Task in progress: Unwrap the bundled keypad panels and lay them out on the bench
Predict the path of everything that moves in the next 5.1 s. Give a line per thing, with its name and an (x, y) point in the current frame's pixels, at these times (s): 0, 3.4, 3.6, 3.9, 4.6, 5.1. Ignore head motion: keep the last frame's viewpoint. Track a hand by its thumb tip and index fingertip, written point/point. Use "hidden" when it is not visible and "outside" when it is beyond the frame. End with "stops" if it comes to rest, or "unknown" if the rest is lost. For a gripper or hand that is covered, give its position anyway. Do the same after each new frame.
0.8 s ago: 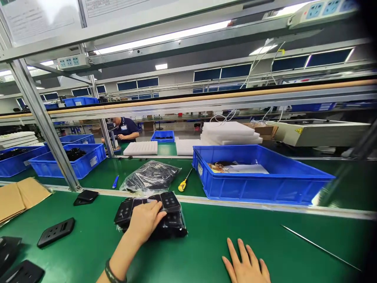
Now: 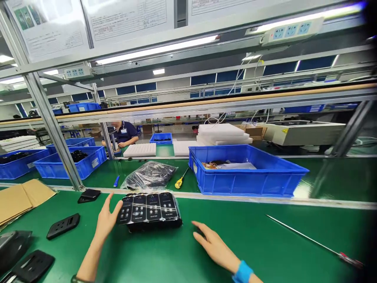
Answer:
clear plastic wrap: (151, 210) (151, 210) (151, 210) (146, 209) (146, 197) (199, 207)
left hand: (122, 198)/(121, 194) (103, 252)/(102, 237) (113, 231)/(117, 223) (130, 209)/(133, 207) (130, 209)/(132, 212) (149, 213)/(146, 202)
right hand: (195, 230)/(192, 221) (166, 274)/(155, 247) (163, 248)/(154, 228) (152, 204)/(149, 207) (145, 191)/(149, 194) (206, 188)/(208, 193)

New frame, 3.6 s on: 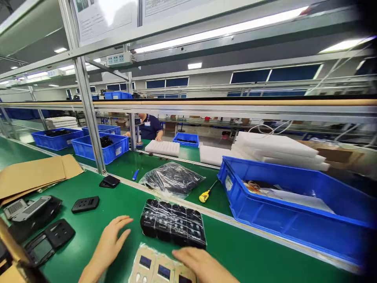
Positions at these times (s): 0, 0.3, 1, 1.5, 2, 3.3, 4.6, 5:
thick bundle of keypad panels: (173, 223) (173, 224) (175, 223) (176, 222) (178, 223) (169, 226) (166, 221) (165, 221)
clear plastic wrap: (173, 221) (166, 218) (169, 207) (237, 240) (221, 236) (172, 203) hidden (134, 192)
left hand: (127, 229)/(132, 221) (147, 210)/(150, 209) (147, 210)/(148, 213) (167, 221)/(164, 207) (185, 214)/(179, 193) (151, 217)/(145, 202) (148, 237)/(149, 202) (148, 238)/(148, 203)
right hand: (183, 276)/(173, 245) (172, 213)/(168, 214) (169, 198)/(172, 203) (253, 220)/(251, 225) (242, 244)/(233, 228) (194, 235)/(189, 210) unknown

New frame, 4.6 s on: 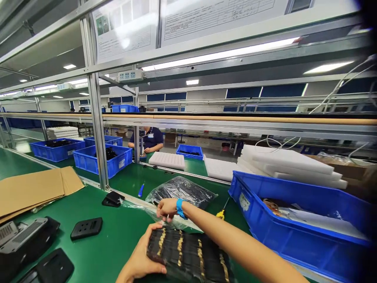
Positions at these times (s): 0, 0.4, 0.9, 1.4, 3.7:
thick bundle of keypad panels: (188, 255) (188, 256) (187, 259) (189, 262) outside
clear plastic wrap: hidden (144, 213) (160, 217) (179, 226) outside
left hand: (166, 277)/(162, 227) (165, 278)/(161, 227) (161, 263)/(160, 229) (162, 257)/(159, 227) outside

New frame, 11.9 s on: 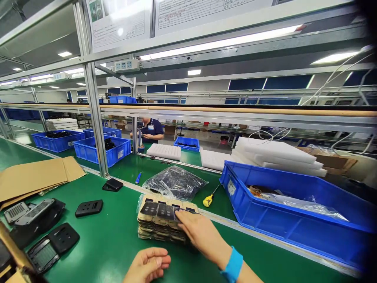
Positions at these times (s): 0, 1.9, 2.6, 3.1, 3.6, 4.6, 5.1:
clear plastic sleeve: hidden (208, 270) (274, 173) hidden hidden hidden hidden
clear plastic sleeve: hidden hidden hidden hidden (180, 255) (182, 265) (170, 259)
right hand: (181, 227)/(173, 213) (244, 252)/(231, 242) (279, 178)/(276, 179) outside/(173, 275) (195, 250)/(191, 239) outside/(169, 272) outside/(182, 272)

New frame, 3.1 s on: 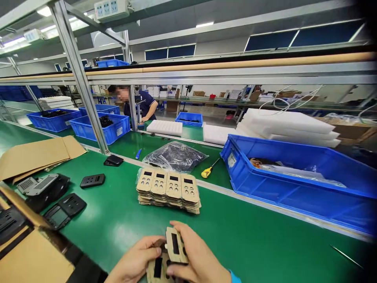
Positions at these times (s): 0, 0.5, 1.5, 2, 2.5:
strip of keypad panels: (168, 255) (171, 256) (173, 249) (172, 256) (199, 264)
clear plastic sleeve: hidden (176, 218) (178, 224) (167, 220) (169, 246)
left hand: (168, 253)/(175, 244) (157, 243)/(162, 251) (170, 251)/(177, 239) (159, 243)/(164, 236) (154, 233)/(154, 224)
right hand: (168, 275)/(169, 232) (190, 213)/(187, 204) (173, 267)/(166, 229) (179, 258)/(177, 230) (208, 259)/(208, 225)

